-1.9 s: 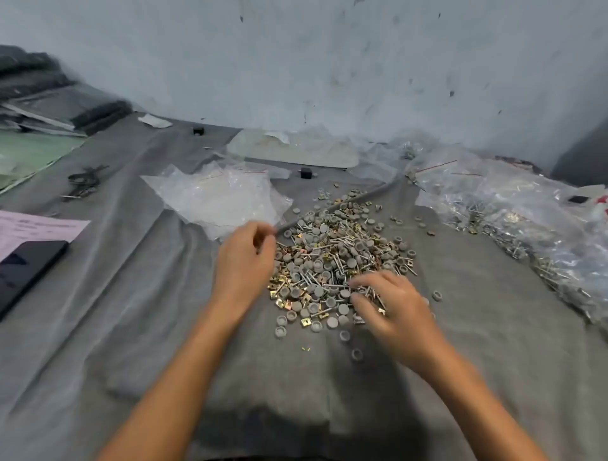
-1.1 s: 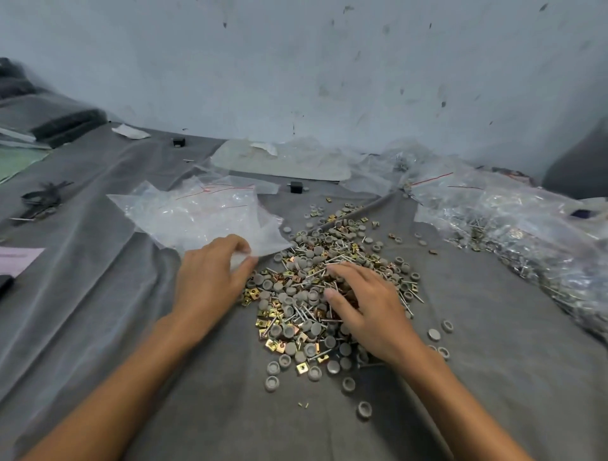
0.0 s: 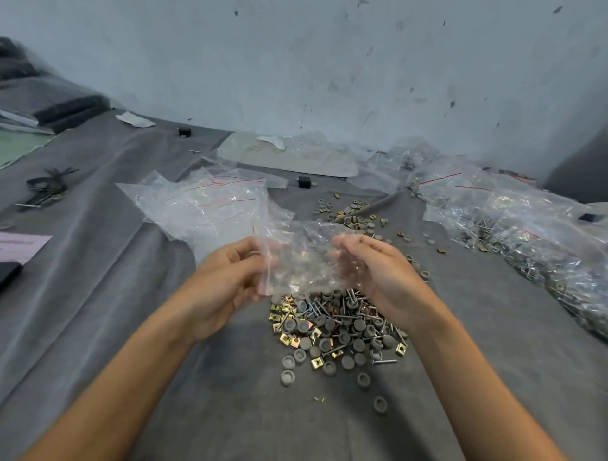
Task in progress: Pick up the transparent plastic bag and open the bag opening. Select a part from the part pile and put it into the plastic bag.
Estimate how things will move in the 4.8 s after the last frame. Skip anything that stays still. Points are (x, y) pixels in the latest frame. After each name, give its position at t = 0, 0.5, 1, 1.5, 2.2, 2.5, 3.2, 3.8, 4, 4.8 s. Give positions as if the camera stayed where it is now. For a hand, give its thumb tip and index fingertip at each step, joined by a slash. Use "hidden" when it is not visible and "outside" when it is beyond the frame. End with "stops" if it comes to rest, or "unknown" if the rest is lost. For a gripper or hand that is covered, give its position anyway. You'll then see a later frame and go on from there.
small clear zip bag: (304, 259) (287, 233) (275, 252) (293, 272) (298, 277) (294, 283) (291, 277) (296, 287) (296, 284) (286, 277)
left hand: (281, 261)/(281, 256) (270, 247)/(273, 222) (256, 249)/(269, 225) (278, 278)/(297, 247) (291, 274)/(308, 250) (279, 267)/(310, 259) (274, 272)/(298, 252) (281, 278)/(305, 254) (280, 277)/(304, 254) (269, 269)/(291, 249)
right hand: (347, 241)/(333, 242) (309, 249)/(304, 250) (344, 262)/(337, 244) (350, 292)/(340, 279) (340, 254)/(332, 260) (299, 276)/(290, 269) (334, 316)/(312, 311) (312, 271)/(293, 256) (314, 266)/(305, 254) (306, 310)/(298, 306)

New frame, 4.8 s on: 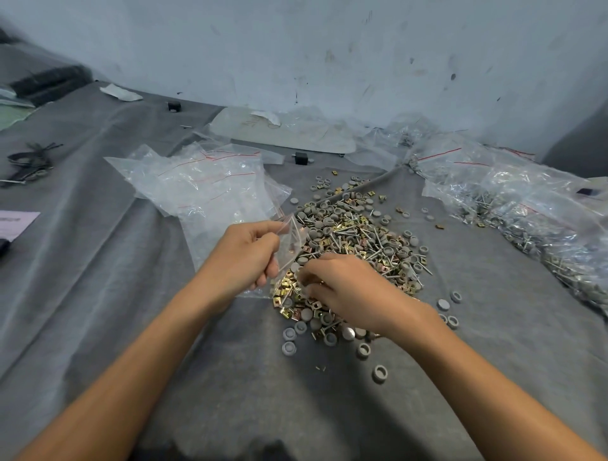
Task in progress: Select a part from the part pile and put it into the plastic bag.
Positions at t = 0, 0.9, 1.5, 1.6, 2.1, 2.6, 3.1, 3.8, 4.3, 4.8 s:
small clear zip bag: (286, 251) (292, 262) (296, 259) (295, 258) (292, 257) (294, 256) (298, 262) (295, 260) (296, 256) (283, 246)
small bunch of silver screws: hidden hidden hidden hidden hidden hidden (321, 234) (309, 226) (307, 222) hidden
left hand: (268, 242)/(290, 223) (285, 255)/(316, 234) (279, 255)/(301, 235) (276, 252)/(298, 234) (272, 248)/(295, 231) (273, 249)/(296, 233) (282, 254)/(304, 237) (280, 251)/(302, 236) (277, 248)/(301, 234) (266, 230)/(290, 209)
right hand: (306, 283)/(298, 280) (297, 252)/(287, 237) (325, 236)/(316, 230) (337, 231)/(326, 225) (315, 287)/(339, 292) (324, 269)/(332, 282) (311, 237)/(309, 244) (302, 225)/(301, 232) (317, 221)/(310, 217) (351, 267)/(352, 272)

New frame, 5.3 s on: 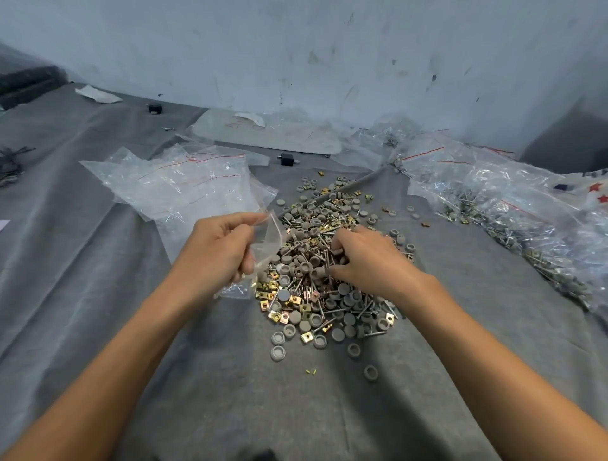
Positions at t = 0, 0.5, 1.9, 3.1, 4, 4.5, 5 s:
small clear zip bag: (263, 247) (265, 252) (280, 254) (275, 254) stops
left hand: (244, 230)/(268, 211) (248, 237)/(270, 215) (258, 243)/(282, 227) (256, 242)/(279, 221) stops
right hand: (328, 267)/(334, 250) (340, 252)/(332, 243) (291, 218)/(281, 220) (321, 227)/(325, 230) (301, 300)/(295, 292) (299, 306)/(290, 290) (302, 288)/(291, 286)

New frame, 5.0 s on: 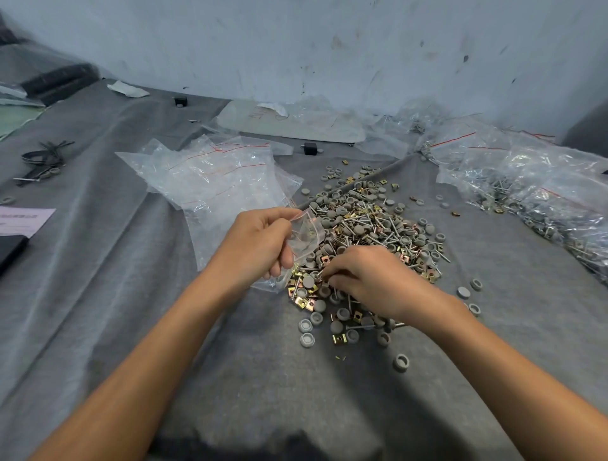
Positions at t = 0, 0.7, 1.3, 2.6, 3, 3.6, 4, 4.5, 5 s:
small clear zip bag: (299, 241) (298, 245) (302, 242) (274, 236) (276, 236) (277, 236) (278, 236) (290, 241) (297, 240)
left hand: (281, 228)/(305, 209) (282, 228)/(307, 210) (283, 228)/(306, 210) (259, 217)/(283, 198) (259, 217)/(283, 198) (259, 218)/(284, 199) (260, 218)/(285, 200) (271, 224)/(296, 207) (276, 226)/(299, 208)
right hand: (330, 276)/(319, 274) (314, 223)/(306, 209) (312, 214)/(304, 200) (287, 290)/(301, 265) (285, 298)/(284, 269) (303, 287)/(294, 281) (316, 275)/(303, 275) (347, 213)/(339, 203) (314, 213)/(301, 199)

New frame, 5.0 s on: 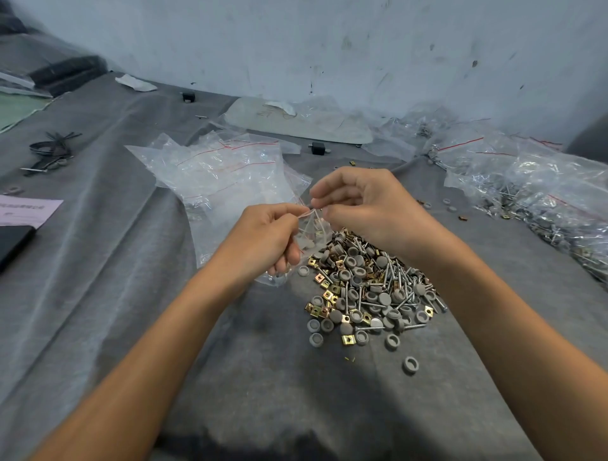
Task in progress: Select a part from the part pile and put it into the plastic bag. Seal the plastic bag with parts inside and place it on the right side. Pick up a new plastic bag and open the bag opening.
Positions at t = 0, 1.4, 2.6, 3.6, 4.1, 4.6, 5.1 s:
small clear zip bag: (308, 240) (287, 245) (333, 241) (444, 233) outside stops
small clear zip bag: hidden hidden hidden hidden hidden (292, 184) (359, 242)
left hand: (287, 225)/(311, 207) (268, 176)/(291, 166) (318, 196)/(321, 193) unknown
right hand: (327, 212)/(315, 198) (310, 223)/(317, 216) (320, 200)/(325, 200) (510, 203)/(518, 210) (607, 254)/outside (379, 233)/(368, 228) (376, 229)/(368, 246)

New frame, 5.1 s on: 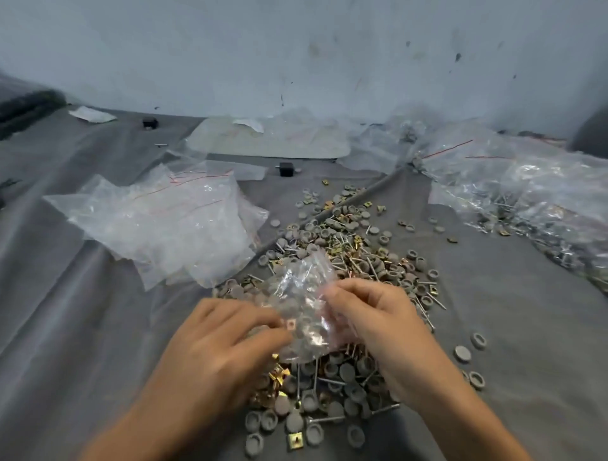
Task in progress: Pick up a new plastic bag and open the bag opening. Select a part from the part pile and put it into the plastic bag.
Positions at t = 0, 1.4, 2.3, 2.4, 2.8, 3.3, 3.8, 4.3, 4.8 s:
small clear zip bag: (304, 306) (275, 317) (284, 312) (286, 308) (287, 314) (286, 323) (289, 317) (279, 310) (281, 310)
left hand: (278, 343)/(289, 333) (290, 348)/(316, 307) (273, 295)/(294, 281) (276, 290)/(296, 278) (274, 295)/(295, 281) (271, 288)/(294, 275) (271, 290)/(297, 276) (258, 286)/(286, 274) (260, 288)/(287, 273)
right hand: (325, 287)/(317, 310) (288, 327)/(281, 305) (376, 273)/(366, 259) (379, 271)/(372, 262) (387, 276)/(387, 271) (301, 307)/(291, 300) (296, 303)/(300, 276) (412, 246)/(406, 238) (372, 276)/(361, 244)

